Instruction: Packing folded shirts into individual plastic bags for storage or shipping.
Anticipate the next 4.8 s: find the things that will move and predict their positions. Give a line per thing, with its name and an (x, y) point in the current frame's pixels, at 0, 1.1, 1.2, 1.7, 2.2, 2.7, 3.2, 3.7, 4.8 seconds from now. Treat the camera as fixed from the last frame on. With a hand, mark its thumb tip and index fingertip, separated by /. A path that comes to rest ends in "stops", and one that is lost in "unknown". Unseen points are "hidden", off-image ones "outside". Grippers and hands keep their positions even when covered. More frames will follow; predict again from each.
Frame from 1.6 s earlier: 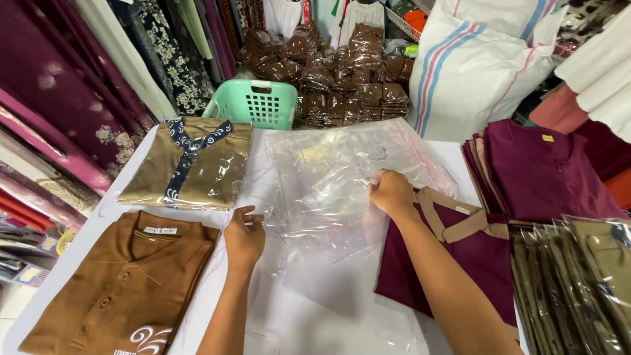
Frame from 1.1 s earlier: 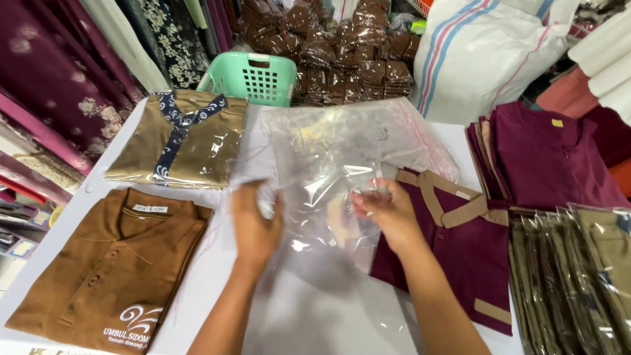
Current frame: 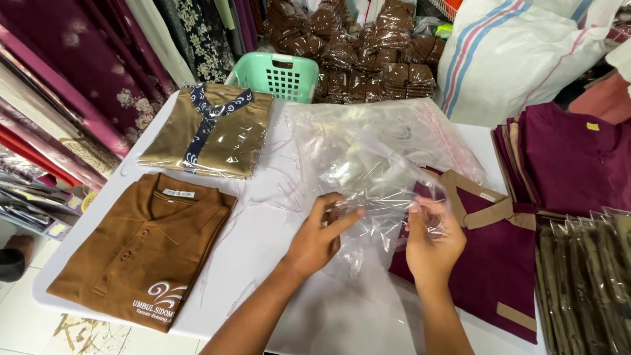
clear plastic bag: (380, 197) (324, 191) (334, 190) (304, 202) (270, 193) (262, 203) (253, 211) (251, 213) (319, 241)
left hand: (335, 220)/(360, 211) (334, 206)/(330, 181) (318, 200)/(318, 176) (287, 193)/(286, 162) (219, 172)/(265, 147) (296, 172)/(239, 141) (261, 166)/(218, 139) (294, 173)/(237, 151) (342, 207)/(329, 207)
right hand: (414, 208)/(418, 201) (355, 219)/(356, 202) (368, 237)/(351, 216) (325, 245)/(312, 237) (303, 270)/(287, 267) (285, 285)/(273, 280) (281, 294)/(279, 296) (284, 299)/(281, 299) (396, 199)/(403, 182)

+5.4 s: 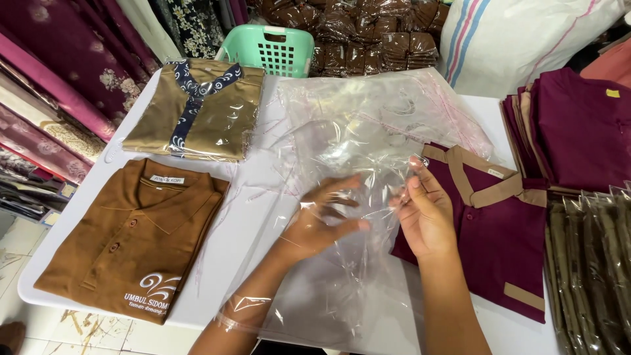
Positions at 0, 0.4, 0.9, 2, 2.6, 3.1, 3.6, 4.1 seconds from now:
clear plastic bag: (330, 242) (329, 236) (333, 233) (366, 201) (357, 243) stops
folded maroon shirt with tan collar: (476, 227) (476, 227) (476, 227) (476, 227) (476, 227) (474, 234) (477, 241) (475, 237)
left hand: (367, 226)/(357, 177) (337, 194)/(293, 132) (360, 251)/(368, 222) (333, 286)/(340, 272) (434, 215)/(403, 191) (444, 231)/(426, 203) (449, 219)/(424, 189) (445, 216)/(423, 185)
right hand: (412, 180)/(412, 162) (410, 183)/(406, 176) (421, 171)/(427, 168) (443, 143)/(467, 129) (496, 243)/(538, 237) (507, 243)/(535, 248) (525, 240)/(521, 237) (514, 241)/(502, 234)

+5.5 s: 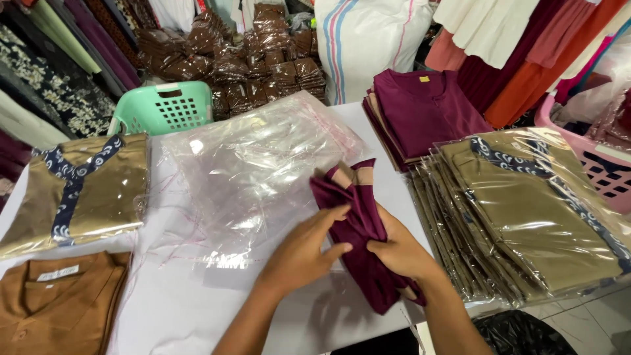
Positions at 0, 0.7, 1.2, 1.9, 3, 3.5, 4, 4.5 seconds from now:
clear plastic bag: (271, 261) (271, 261) (271, 261) (255, 213) (296, 223) (295, 233) (299, 226) (310, 232)
folded maroon shirt with tan collar: (363, 232) (322, 249) (330, 233) (290, 259) (296, 235) (280, 239) (299, 223) (295, 225)
left hand: (351, 243)/(348, 206) (284, 214)/(289, 227) (204, 283)/(204, 219) (231, 223)/(230, 219) (266, 298)/(266, 258) (235, 296)/(234, 252) (270, 305)/(258, 288) (270, 306)/(273, 289)
right hand: (370, 245)/(350, 200) (338, 254)/(309, 215) (358, 249)/(336, 217) (335, 290)/(294, 246) (277, 265)/(261, 251) (285, 242)/(289, 219) (292, 231)/(292, 217) (305, 229)/(296, 205)

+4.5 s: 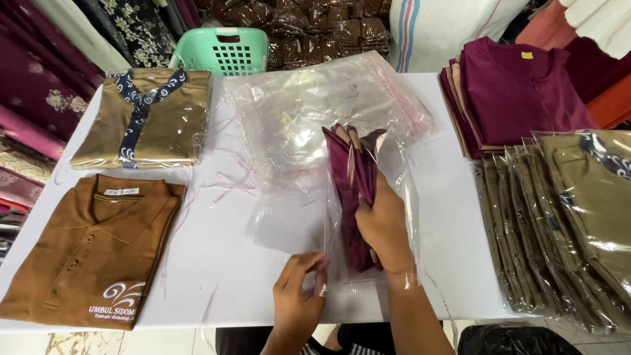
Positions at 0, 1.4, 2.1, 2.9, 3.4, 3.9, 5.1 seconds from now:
clear plastic bag: (367, 205) (368, 215) (379, 217) (381, 215) (380, 218) (374, 208) (380, 194)
folded maroon shirt with tan collar: (355, 195) (358, 209) (374, 210) (376, 205) (375, 207) (372, 199) (380, 181)
left hand: (318, 270)/(325, 255) (332, 289)/(334, 286) (341, 293)/(343, 294) (356, 285)/(338, 283) (343, 279)/(331, 286) (315, 236)/(313, 230) (331, 227)/(323, 213)
right hand: (367, 201)/(360, 174) (367, 217)/(373, 190) (368, 240)/(374, 201) (345, 245)/(347, 209) (346, 267)/(334, 230) (339, 241)/(325, 215) (343, 216)/(339, 187)

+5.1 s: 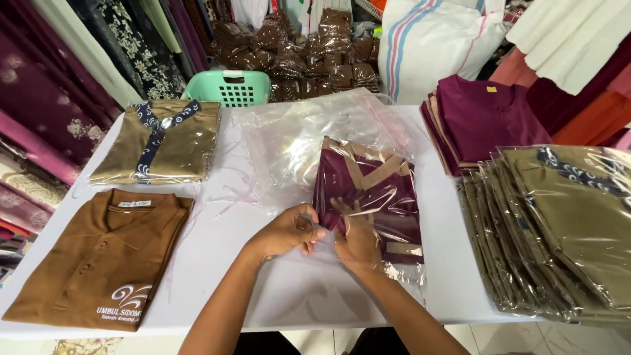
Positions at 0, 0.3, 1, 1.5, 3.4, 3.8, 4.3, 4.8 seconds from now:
clear plastic bag: (370, 205) (364, 209) (357, 217) (353, 216) (353, 219) (342, 227) (358, 224) (356, 224)
folded maroon shirt with tan collar: (370, 195) (364, 197) (354, 204) (351, 206) (350, 215) (343, 219) (360, 215) (355, 216)
left hand: (326, 235)/(319, 224) (326, 246)/(320, 234) (316, 215)/(295, 199) (310, 214)/(298, 193) (403, 221)/(399, 195) (407, 224)/(396, 202) (352, 312)/(356, 289) (297, 260)/(295, 252)
right hand: (337, 229)/(333, 201) (331, 224)/(323, 194) (398, 198)/(399, 187) (388, 238)/(380, 214) (407, 233)/(402, 218) (399, 191)/(407, 186) (414, 192)/(419, 190) (415, 240)/(421, 227)

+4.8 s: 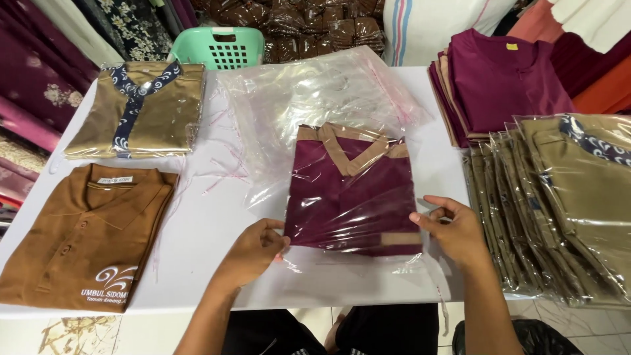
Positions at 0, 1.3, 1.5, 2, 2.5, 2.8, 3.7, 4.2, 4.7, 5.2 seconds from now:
clear plastic bag: (352, 200) (352, 210) (356, 210) (357, 213) (357, 210) (354, 207) (355, 199) (355, 192) (355, 199) (357, 205)
left hand: (289, 238)/(287, 229) (289, 235)/(291, 227) (296, 227)/(290, 209) (352, 193)/(337, 160) (353, 185)/(339, 151) (353, 189)/(338, 158) (388, 248)/(397, 232) (397, 179)/(409, 155) (415, 171)/(415, 150) (420, 190)/(418, 167)
right hand: (415, 217)/(422, 203) (417, 244)/(418, 227) (422, 242)/(418, 218) (386, 200)/(394, 174) (379, 192)/(387, 167) (375, 255)/(372, 212) (399, 239)/(390, 234) (390, 239)/(384, 234) (419, 207)/(412, 190) (420, 163)/(428, 157)

